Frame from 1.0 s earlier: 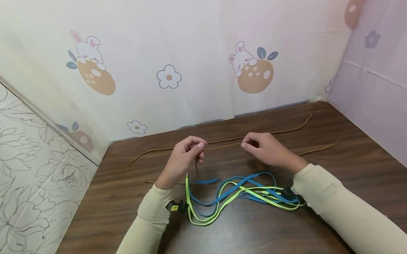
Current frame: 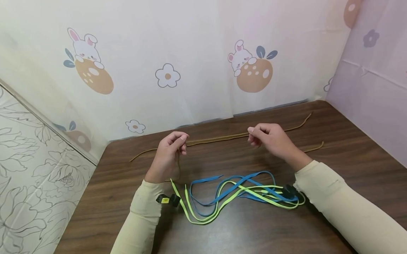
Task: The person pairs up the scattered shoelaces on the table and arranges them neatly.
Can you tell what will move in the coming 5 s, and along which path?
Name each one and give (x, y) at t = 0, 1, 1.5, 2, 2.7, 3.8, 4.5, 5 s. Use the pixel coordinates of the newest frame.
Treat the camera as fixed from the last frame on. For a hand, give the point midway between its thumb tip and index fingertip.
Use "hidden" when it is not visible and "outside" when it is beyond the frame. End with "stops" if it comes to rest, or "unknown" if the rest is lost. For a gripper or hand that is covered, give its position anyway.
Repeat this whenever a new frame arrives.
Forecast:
brown shoelace: (219, 138) (215, 134) (213, 132) (212, 131) (212, 128) (216, 126) stops
left hand: (192, 138) (178, 134) (171, 132) (167, 132) (162, 132) (159, 136) (159, 137) (150, 139)
right hand: (258, 135) (262, 134) (263, 136) (266, 133) (271, 126) (288, 120) (300, 112) (301, 112)

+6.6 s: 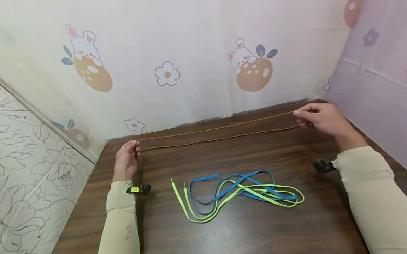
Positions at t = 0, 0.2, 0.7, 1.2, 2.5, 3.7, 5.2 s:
brown shoelace: (219, 128) (219, 127) (223, 136) (224, 136) (225, 144) stops
left hand: (139, 141) (139, 142) (140, 144) (140, 146) (146, 149) (145, 151) (147, 145)
right hand: (305, 114) (309, 114) (317, 114) (322, 116) (320, 121) (321, 123) (315, 124)

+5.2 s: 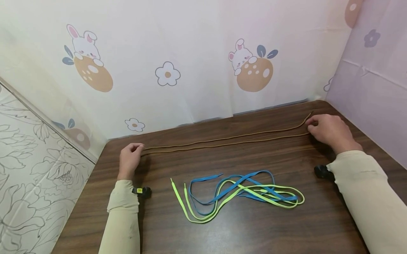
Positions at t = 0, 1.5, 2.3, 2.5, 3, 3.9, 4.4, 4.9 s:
blue shoelace: (253, 173) (253, 173) (253, 172) (254, 172) (254, 172) (250, 175) (244, 175) (238, 166)
left hand: (147, 145) (197, 158) (217, 176) (218, 180) (216, 176) (183, 140) (167, 140) (165, 142)
right hand: (316, 125) (276, 140) (266, 148) (265, 150) (263, 155) (267, 170) (273, 176) (271, 165)

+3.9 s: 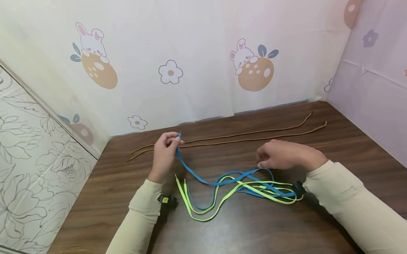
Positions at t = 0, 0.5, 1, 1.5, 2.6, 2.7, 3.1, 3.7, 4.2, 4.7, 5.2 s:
blue shoelace: (249, 173) (244, 173) (238, 164) (237, 146) (235, 143) (235, 143) (234, 141) (233, 134) (232, 132) (232, 134) (233, 136)
left hand: (185, 137) (169, 136) (167, 138) (168, 139) (167, 139) (167, 139) (166, 139) (167, 141) (165, 142) (165, 144) (166, 146)
right hand: (266, 167) (272, 173) (271, 162) (264, 141) (268, 130) (268, 130) (271, 127) (278, 123) (281, 122) (283, 124) (287, 126)

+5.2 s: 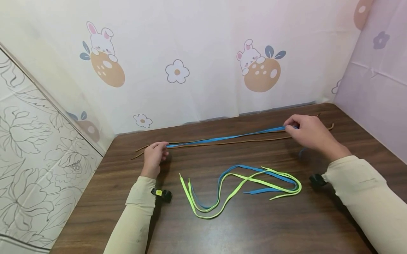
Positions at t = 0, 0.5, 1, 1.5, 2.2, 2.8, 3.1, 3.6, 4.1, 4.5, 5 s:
blue shoelace: (238, 136) (239, 139) (240, 140) (240, 142) (239, 143) (240, 145) stops
right hand: (293, 127) (297, 128) (299, 129) (306, 130) (312, 133) (318, 134) (319, 134) (322, 137) stops

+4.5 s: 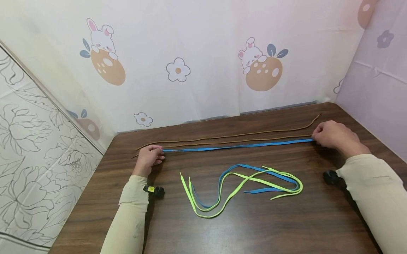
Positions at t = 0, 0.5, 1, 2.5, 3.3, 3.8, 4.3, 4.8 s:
left hand: (167, 149) (166, 149) (166, 148) (178, 145) (190, 147) (196, 147) (197, 147) (201, 149)
right hand: (325, 138) (325, 138) (327, 136) (290, 134) (261, 161) (260, 170) stops

